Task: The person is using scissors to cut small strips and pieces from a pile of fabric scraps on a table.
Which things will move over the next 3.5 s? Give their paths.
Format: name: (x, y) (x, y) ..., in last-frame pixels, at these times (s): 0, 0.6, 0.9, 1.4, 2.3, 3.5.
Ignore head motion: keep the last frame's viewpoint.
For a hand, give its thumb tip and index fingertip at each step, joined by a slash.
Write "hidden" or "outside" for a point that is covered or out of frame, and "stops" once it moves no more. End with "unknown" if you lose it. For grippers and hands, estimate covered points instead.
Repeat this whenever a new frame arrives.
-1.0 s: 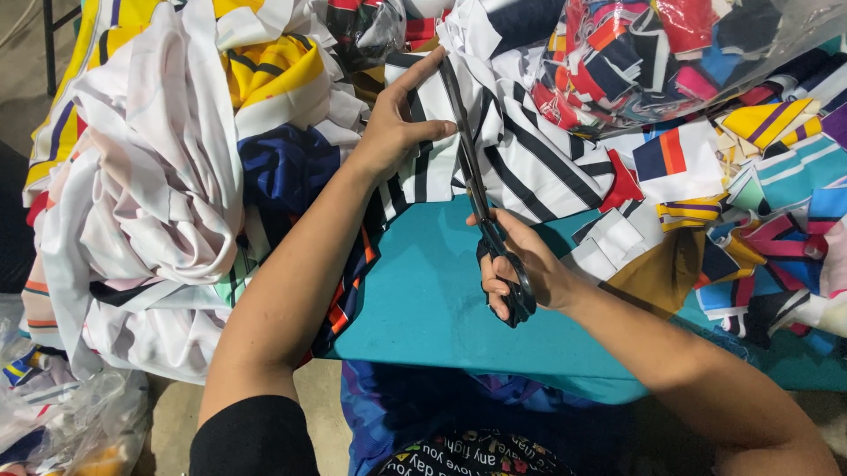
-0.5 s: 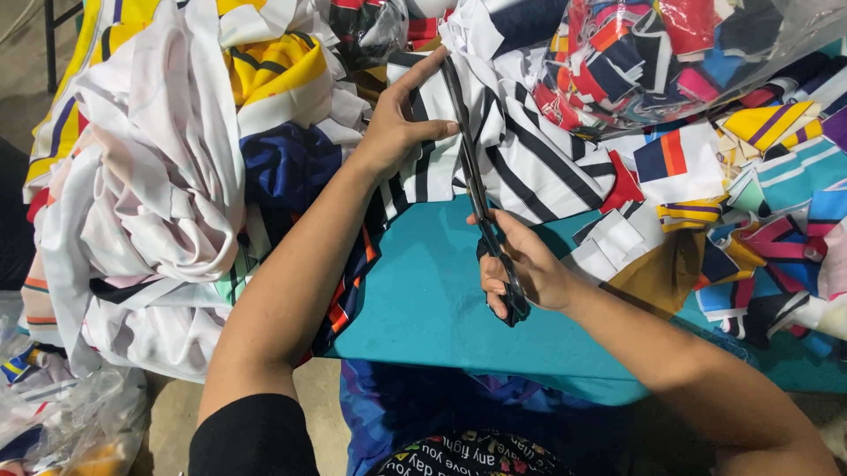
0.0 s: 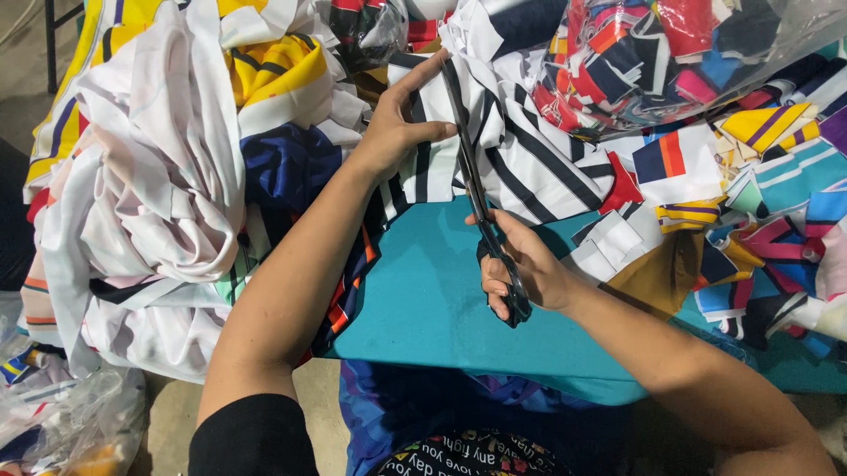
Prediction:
left hand: (452, 131)/(445, 53) (444, 109)/(441, 52) (445, 110)/(440, 52) (446, 123)/(442, 47) (451, 127)/(443, 47) (454, 125)/(446, 47)

